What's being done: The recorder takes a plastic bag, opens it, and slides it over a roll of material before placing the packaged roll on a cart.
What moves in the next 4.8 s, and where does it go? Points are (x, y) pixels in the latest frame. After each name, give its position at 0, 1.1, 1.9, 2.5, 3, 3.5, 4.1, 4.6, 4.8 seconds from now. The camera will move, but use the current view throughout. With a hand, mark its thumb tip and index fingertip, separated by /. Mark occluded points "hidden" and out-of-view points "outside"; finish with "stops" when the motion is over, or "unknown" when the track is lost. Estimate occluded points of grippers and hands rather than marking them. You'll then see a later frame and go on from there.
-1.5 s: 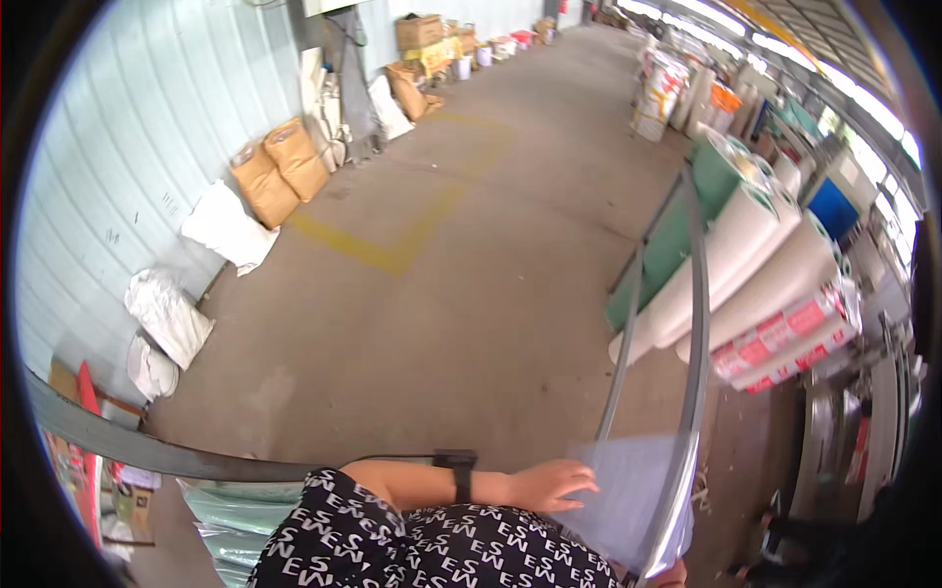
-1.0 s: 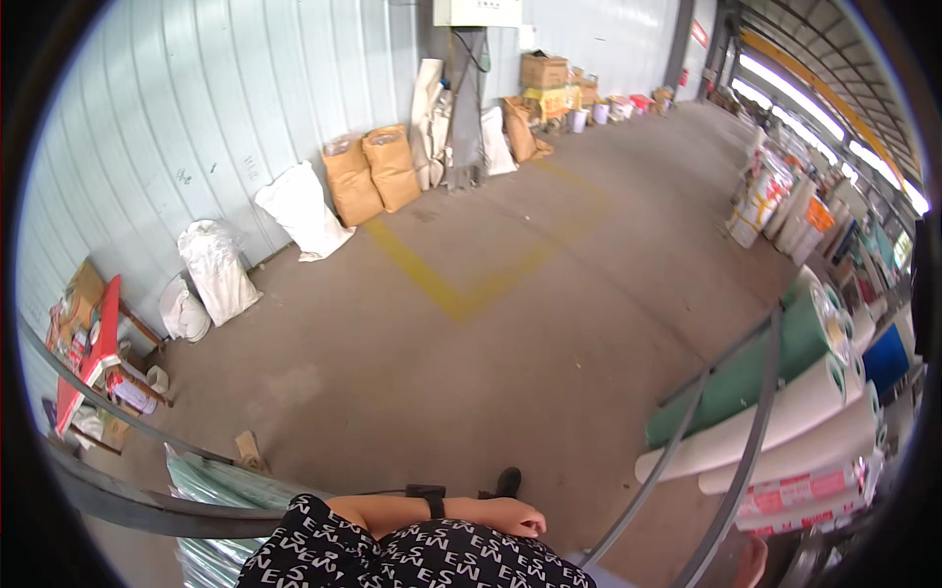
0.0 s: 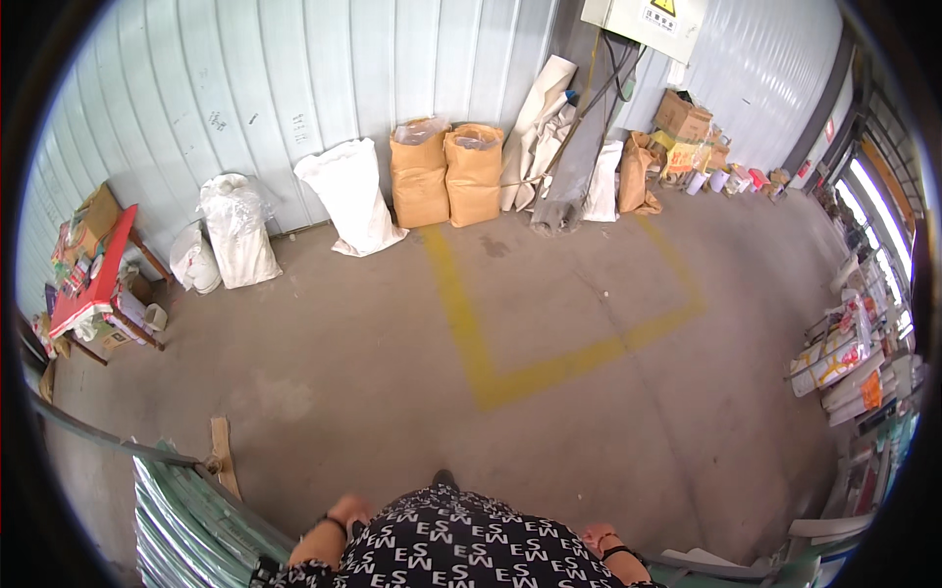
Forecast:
left hand: (357, 513)/(355, 511) (385, 329)/(387, 336) (444, 197)/(445, 202) (470, 200)/(469, 201) (465, 206)/(465, 207) stops
right hand: (574, 533)/(575, 535) (488, 242)/(491, 250) (477, 165)/(477, 169) (471, 195)/(473, 194) (478, 201)/(481, 200) (484, 205)/(488, 205) (480, 190)/(483, 194) (475, 203)/(477, 207) (475, 172)/(480, 178)

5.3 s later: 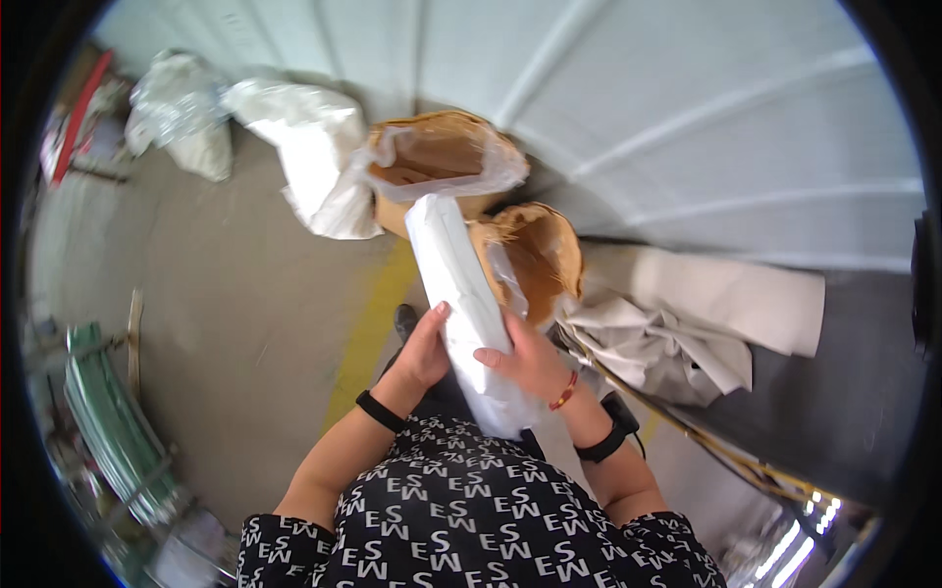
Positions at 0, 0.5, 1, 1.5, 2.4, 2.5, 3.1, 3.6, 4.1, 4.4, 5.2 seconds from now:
bundle of long clear plastic bags: (468, 312) (378, 466) (351, 563) outside outside outside outside outside outside outside outside
left hand: (443, 303)/(469, 296) (337, 480)/(372, 446) (327, 561)/(332, 532) outside/(306, 572) outside outside outside outside outside outside outside/(309, 580)
right hand: (480, 353)/(488, 305) (428, 493)/(422, 484) (406, 578)/(391, 572) outside outside outside outside/(320, 584) outside outside outside outside

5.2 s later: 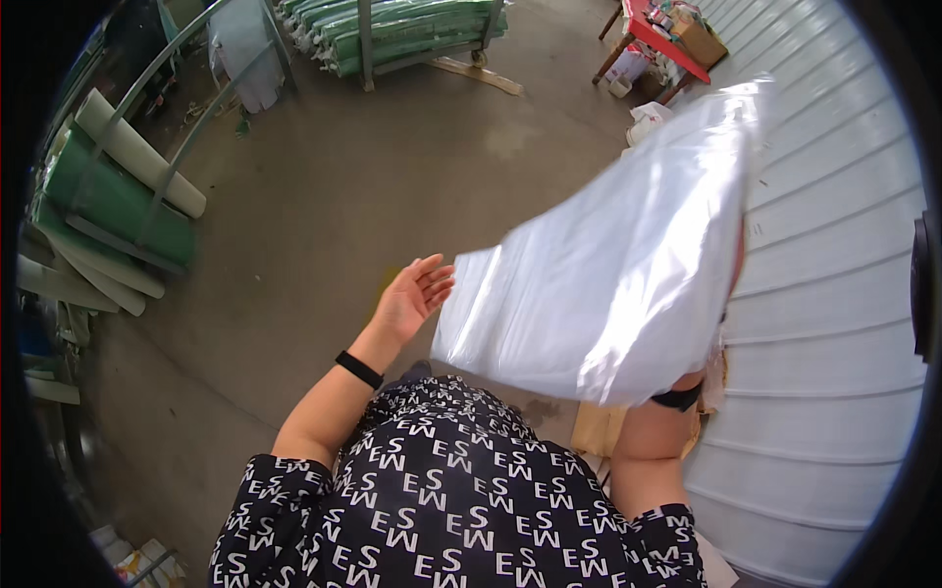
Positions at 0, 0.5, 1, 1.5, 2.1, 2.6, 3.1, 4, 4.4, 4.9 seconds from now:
bundle of long clear plastic bags: (611, 279) (698, 245) (642, 256) (592, 317) (538, 335) (503, 386) (484, 392) (517, 308) (517, 301) (521, 315)
left hand: (418, 261)/(440, 259) (388, 279)/(407, 278) (488, 270)/(488, 234) (574, 291)/(585, 255) (505, 313)/(527, 267) (442, 379)/(463, 372) (413, 392)/(430, 388) (436, 272)/(436, 220) (425, 234)/(438, 216) (458, 269)/(467, 236)
right hand: (684, 240)/(672, 209) (828, 193)/(844, 160) (704, 274)/(686, 272) (650, 345)/(659, 331) (611, 406)/(611, 374) (572, 477)/(575, 466) (563, 483)/(555, 466) (606, 339)/(597, 327) (622, 348)/(615, 331) (627, 349)/(616, 337)

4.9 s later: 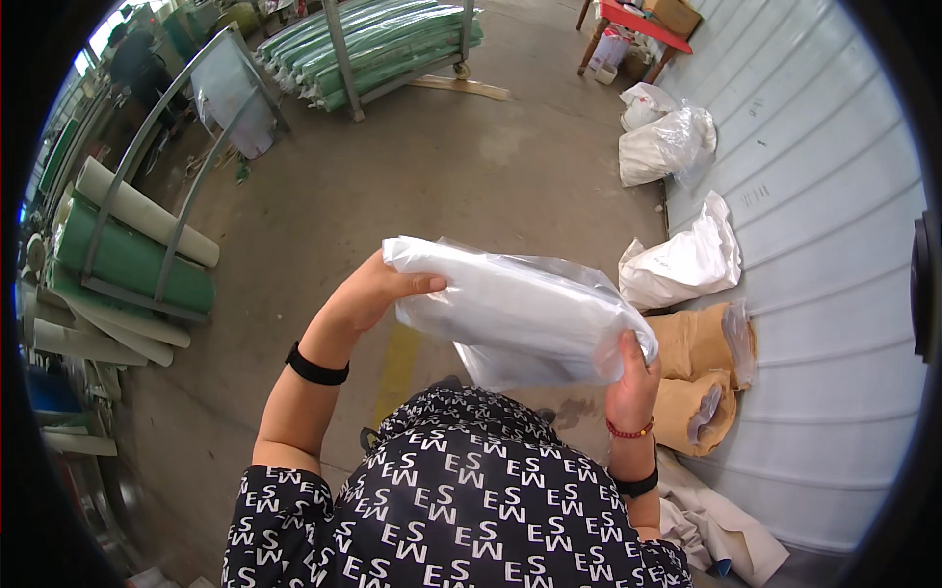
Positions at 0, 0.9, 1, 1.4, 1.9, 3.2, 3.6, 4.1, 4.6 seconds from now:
bundle of long clear plastic bags: (515, 316) (539, 303) (531, 302) (536, 292) (545, 299) (540, 277) (537, 267) (524, 298) (546, 291)
left hand: (443, 281)/(451, 248) (512, 186)/(526, 188) (476, 144)/(501, 157) (509, 129)/(536, 157) (497, 147)/(528, 193) (492, 152)/(513, 183) (473, 157)/(487, 196) (497, 175)/(522, 207) (496, 171)/(520, 207)
right hand: (630, 333)/(619, 323) (650, 200)/(638, 189) (591, 208)/(594, 198) (552, 117)/(557, 158) (528, 161)/(533, 183) (485, 223)/(504, 222) (640, 174)/(611, 184) (549, 200)/(547, 219) (559, 315)/(647, 191)

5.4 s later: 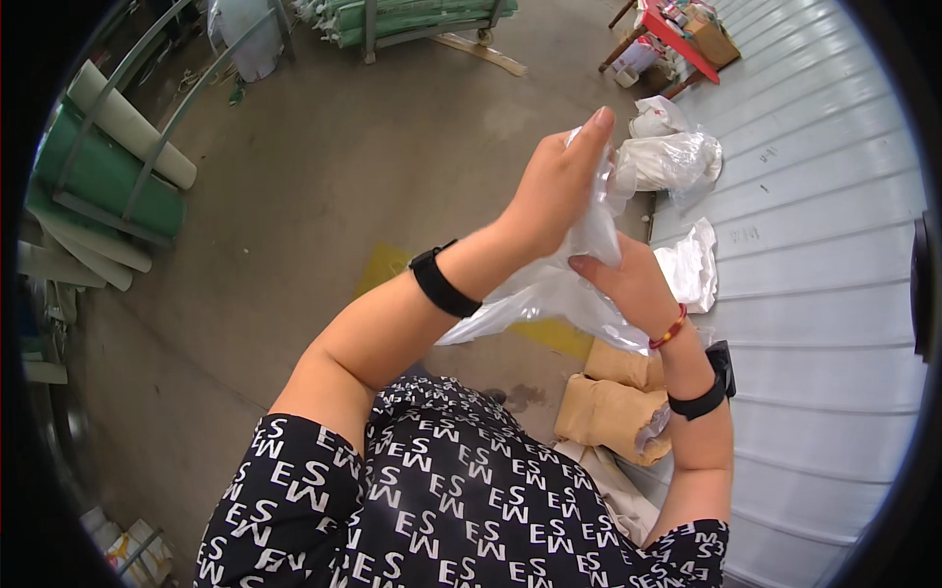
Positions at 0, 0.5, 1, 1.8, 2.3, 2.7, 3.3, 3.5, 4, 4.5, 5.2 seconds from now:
bundle of long clear plastic bags: (552, 287) (346, 215) (545, 124) (458, 286) (480, 291) (489, 290) (486, 285) (485, 294) (494, 293) (480, 294) (477, 289)
left hand: (598, 107)/(606, 160) (255, 287)/(285, 283) (349, 386)/(358, 394) (336, 360)/(339, 371) (398, 330)/(400, 341) (417, 315)/(414, 325) (393, 323)/(392, 333) (391, 323)/(390, 332) (408, 314)/(408, 324) (411, 312)/(409, 320) (385, 325)/(387, 333)
right hand: (575, 263)/(580, 245) outside/(342, 29) unknown

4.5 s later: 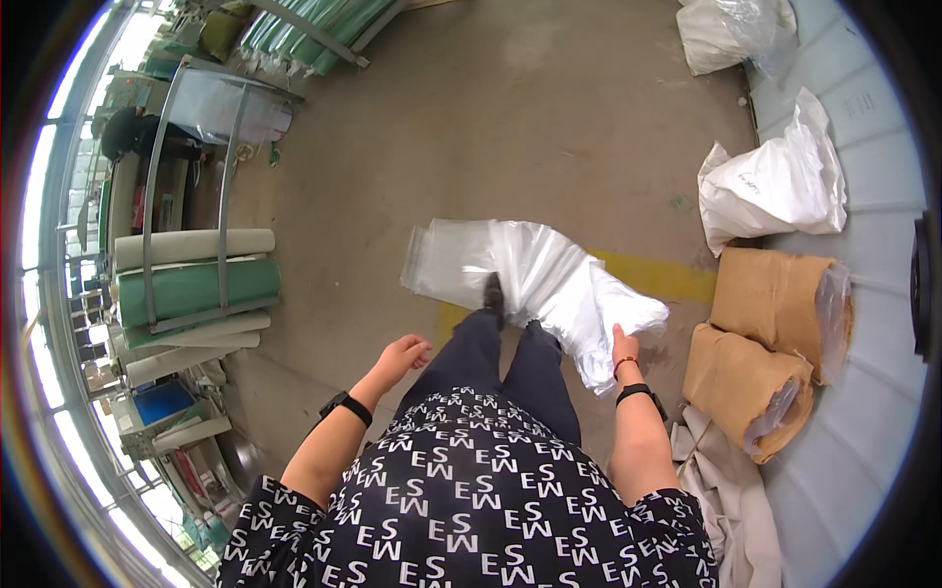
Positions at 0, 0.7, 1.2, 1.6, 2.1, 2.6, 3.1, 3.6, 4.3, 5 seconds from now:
bundle of long clear plastic bags: (537, 276) (533, 271) (525, 274) (481, 275) (128, 275) (83, 246) (122, 147) (122, 124) (120, 86) (162, 119)
left hand: (423, 344)/(428, 349) (412, 356)/(420, 361) (426, 353)/(433, 357) (417, 389)/(423, 391) (267, 369)/(247, 331) (217, 269)/(171, 256) (195, 208)/(178, 191) (191, 152)/(196, 149) (173, 95)/(178, 94) (166, 127)/(171, 125)
right hand: (615, 324)/(616, 340) (610, 312)/(616, 327) (625, 308)/(618, 315) (600, 253)/(583, 223) unknown

